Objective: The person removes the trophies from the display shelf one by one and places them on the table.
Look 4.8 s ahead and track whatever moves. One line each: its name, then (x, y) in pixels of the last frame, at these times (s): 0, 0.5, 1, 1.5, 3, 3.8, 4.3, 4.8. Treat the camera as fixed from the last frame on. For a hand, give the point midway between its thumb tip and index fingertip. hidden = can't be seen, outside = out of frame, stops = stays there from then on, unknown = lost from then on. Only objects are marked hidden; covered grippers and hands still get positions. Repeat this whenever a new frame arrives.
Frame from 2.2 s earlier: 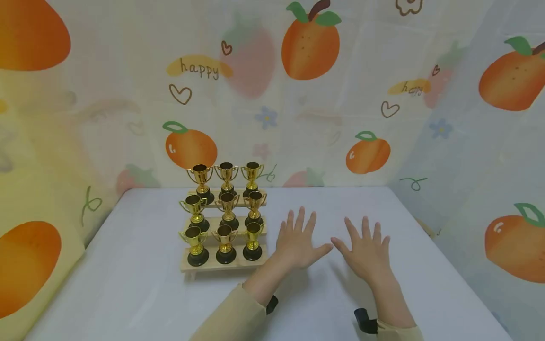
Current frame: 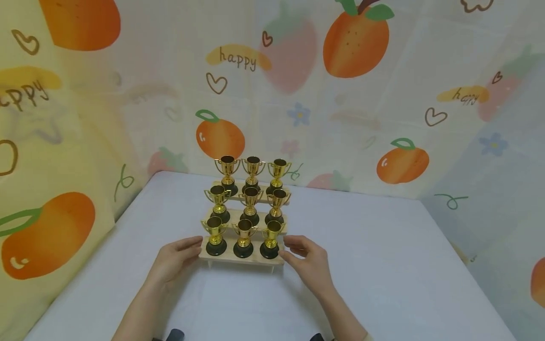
small gold trophy with black base: (272, 240) (271, 240) (270, 241) (270, 241) (317, 209) (315, 218) (314, 221) (315, 222)
right hand: (275, 245) (267, 243) (266, 244) (265, 246) (310, 213) (309, 221) stops

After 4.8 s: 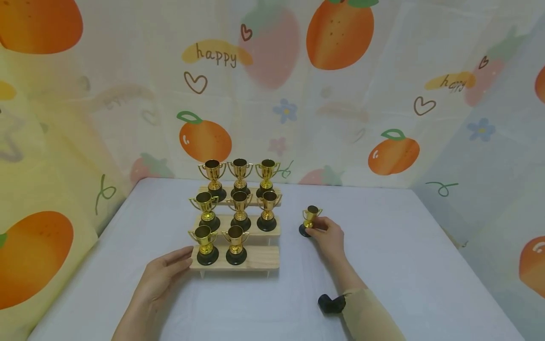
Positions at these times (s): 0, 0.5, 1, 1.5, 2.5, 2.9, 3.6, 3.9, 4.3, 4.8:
small copper-gold trophy with black base: (236, 245) (236, 245) (236, 245) (236, 245) (236, 245) (236, 245) (234, 246) (237, 246) (258, 231) (315, 202)
right hand: (303, 225) (303, 224) (308, 219) (320, 204) (237, 247) (232, 248) (229, 250) (231, 250) (252, 237) (306, 209)

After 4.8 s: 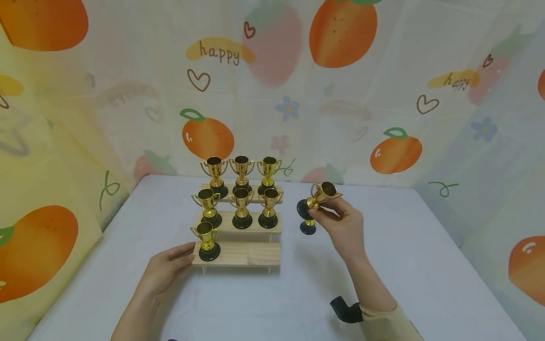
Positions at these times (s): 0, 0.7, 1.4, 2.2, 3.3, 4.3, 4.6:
small copper-gold trophy with black base: (316, 200) (341, 210) (336, 215) (335, 220) stops
right hand: (307, 207) (332, 214) (328, 219) (328, 222) (327, 224) (346, 202) (305, 212)

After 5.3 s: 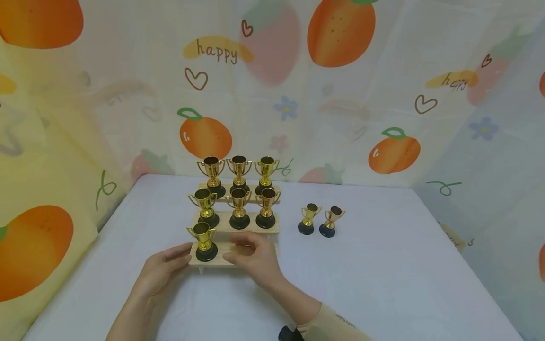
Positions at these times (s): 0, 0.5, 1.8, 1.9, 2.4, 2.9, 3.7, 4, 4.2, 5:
small gold trophy with black base: (204, 242) (204, 242) (203, 243) (203, 242) (211, 240) (228, 239) (276, 229) (306, 217) (319, 214) (366, 206)
right hand: (222, 245) (208, 244) (199, 244) (199, 244) (208, 242) (224, 243) (270, 236) (298, 225) (312, 221) (356, 211)

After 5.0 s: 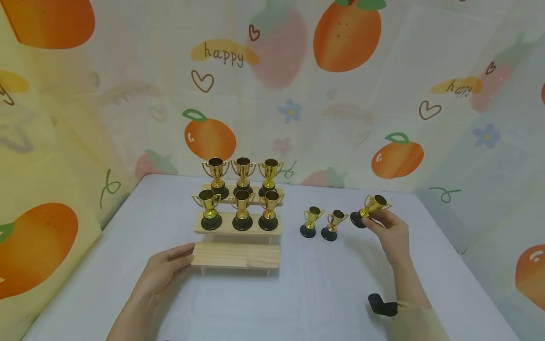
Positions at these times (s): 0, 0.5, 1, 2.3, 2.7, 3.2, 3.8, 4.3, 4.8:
small gold trophy with black base: (369, 210) (360, 218) (359, 221) (354, 226) stops
right hand: (358, 215) (352, 222) (351, 225) (347, 229) (347, 229) (350, 227) (372, 202) (316, 210) (276, 215)

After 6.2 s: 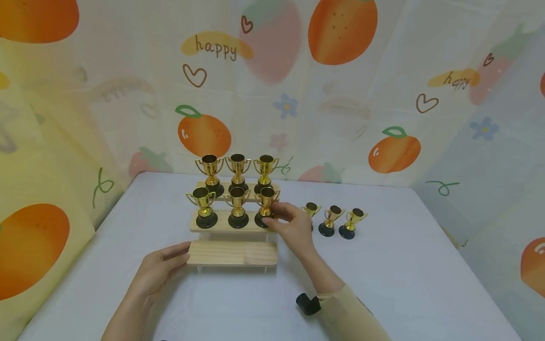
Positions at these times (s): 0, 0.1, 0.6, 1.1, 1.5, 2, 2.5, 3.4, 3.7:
small copper-gold trophy with black base: (265, 207) (265, 208) (267, 208) (281, 207) (301, 209) (312, 218) (314, 225) (310, 236) (310, 237)
right hand: (261, 213) (261, 213) (261, 213) (274, 212) (293, 213) (304, 224) (306, 230) (303, 239) (303, 241)

